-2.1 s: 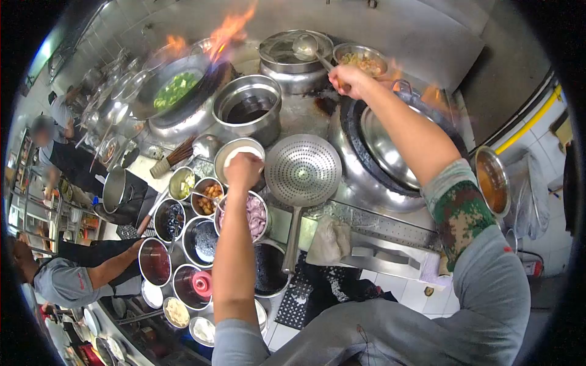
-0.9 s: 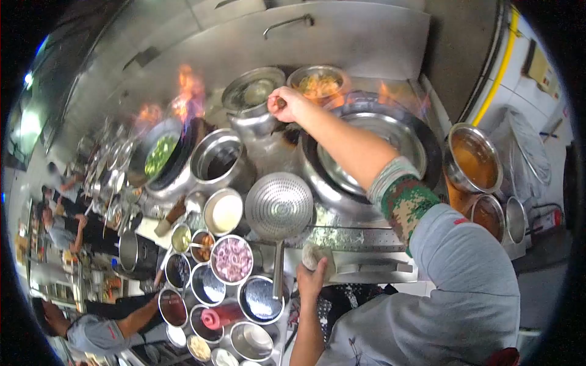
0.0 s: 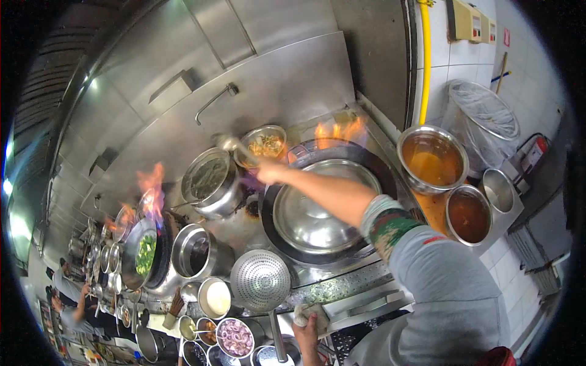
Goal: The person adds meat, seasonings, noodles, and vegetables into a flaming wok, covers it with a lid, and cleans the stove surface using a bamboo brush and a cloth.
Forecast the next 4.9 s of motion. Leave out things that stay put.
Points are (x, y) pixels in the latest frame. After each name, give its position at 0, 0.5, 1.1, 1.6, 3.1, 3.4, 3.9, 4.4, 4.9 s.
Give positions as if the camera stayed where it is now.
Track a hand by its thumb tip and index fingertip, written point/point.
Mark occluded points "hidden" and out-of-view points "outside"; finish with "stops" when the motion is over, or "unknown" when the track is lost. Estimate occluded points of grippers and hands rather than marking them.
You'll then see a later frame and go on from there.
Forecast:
long metal ladle with wooden handle: (244, 152) (217, 178) (379, 111) (436, 157) stops
crumpled beige cloth: (305, 316) (304, 314) (301, 315) (301, 308) (305, 327) (332, 293) (363, 301) (312, 311) (314, 315)
bamboo wok brush with white band: (420, 244) (420, 244) (420, 244) (420, 244) (432, 246) (436, 245) (441, 249) (430, 255) (420, 243)
left hand: (316, 313)/(310, 309) (314, 314)/(308, 312) (314, 314)/(307, 310) (315, 313)/(307, 313) (319, 332)/(305, 329) (344, 303)/(333, 291) (377, 306)/(366, 300) (325, 313)/(311, 314) (326, 319)/(314, 316)
right hand: (260, 175)/(257, 169) (228, 164)/(233, 166) (389, 117)/(392, 115) (475, 190)/(467, 175) (451, 252)/(442, 244) (452, 251)/(451, 245) (456, 251)/(454, 246) (450, 259)/(446, 254) (437, 256)/(434, 246)

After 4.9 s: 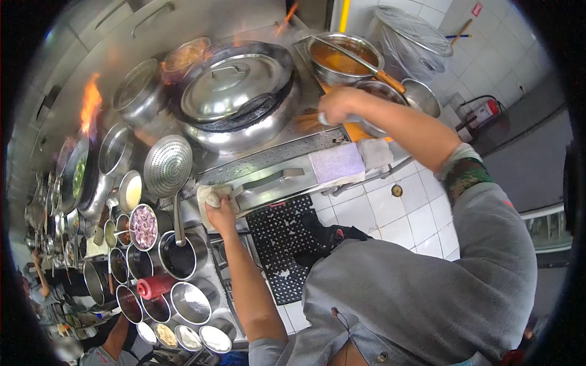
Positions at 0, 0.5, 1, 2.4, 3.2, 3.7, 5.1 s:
crumpled beige cloth: (215, 197) (291, 186) (286, 209) (212, 203) (212, 203) (212, 203) hidden
bamboo wok brush with white band: (320, 118) (306, 129) (234, 158) (319, 123) hidden hidden hidden
left hand: (223, 197)/(213, 195) (296, 190)/(289, 187) (292, 210)/(281, 204) (289, 281)/(279, 282) (376, 277)/(376, 273) (379, 284)/(378, 284) (410, 330)/(409, 327)
right hand: (333, 124)/(332, 119) (321, 136)/(321, 129) (255, 160)/(250, 158) (316, 153)/(315, 131) (298, 228)/(299, 223) (304, 251)/(307, 250) unknown

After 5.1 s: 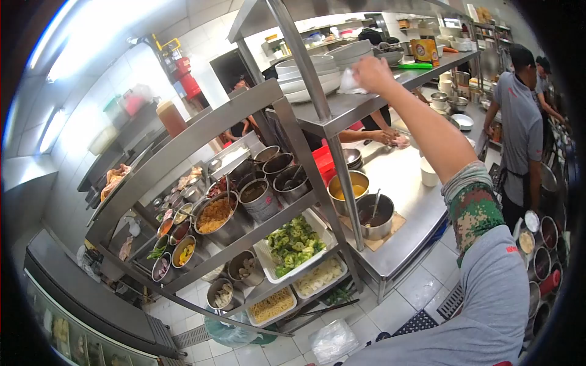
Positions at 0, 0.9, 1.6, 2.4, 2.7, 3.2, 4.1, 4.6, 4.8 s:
white paper towel: (352, 79) outside (269, 364) (298, 347) (312, 323) (320, 284) (311, 299) (307, 308) (315, 307)
left hand: (315, 365)/(315, 364) outside unknown
right hand: (355, 67)/(355, 59) (313, 308)/(315, 308) unknown

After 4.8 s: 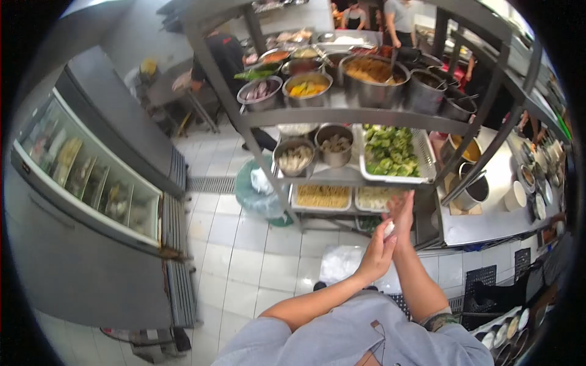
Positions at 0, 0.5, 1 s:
white paper towel: (389, 229) (171, 150) hidden
left hand: (389, 232)/(387, 219) (195, 181)/(180, 176) (356, 310)/(362, 307)
right hand: (408, 197)/(399, 193) (394, 298)/(403, 294) (393, 331)/(389, 334)

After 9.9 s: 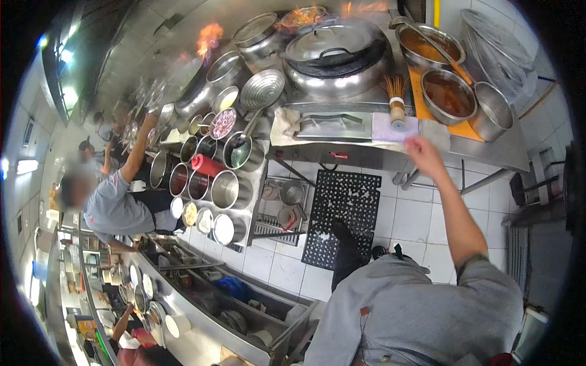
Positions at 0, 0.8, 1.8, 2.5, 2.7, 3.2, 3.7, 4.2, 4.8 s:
bamboo wok brush with white band: (396, 101) (384, 95) (301, 84) (293, 87) (334, 91) (395, 89) (391, 81) (411, 46) (474, 75)
perforated steel skimmer: (262, 92) (261, 94) (252, 84) (249, 81) (261, 90) stops
left hand: (132, 357)/(121, 349) (258, 120)/(260, 123) (247, 125)/(240, 114) (250, 113)/(249, 110) (255, 116)/(255, 117) (256, 121)/(249, 120) (259, 164)/(256, 157) (390, 103)/(395, 100) (386, 55)/(387, 52)
right hand: (405, 147)/(407, 143) (395, 113)/(400, 103) (311, 84)/(316, 85) (306, 86)/(310, 85) (346, 90)/(352, 90) (403, 89)/(412, 88) (404, 83)/(410, 85) (429, 70)/(435, 59) (491, 107)/(496, 102)

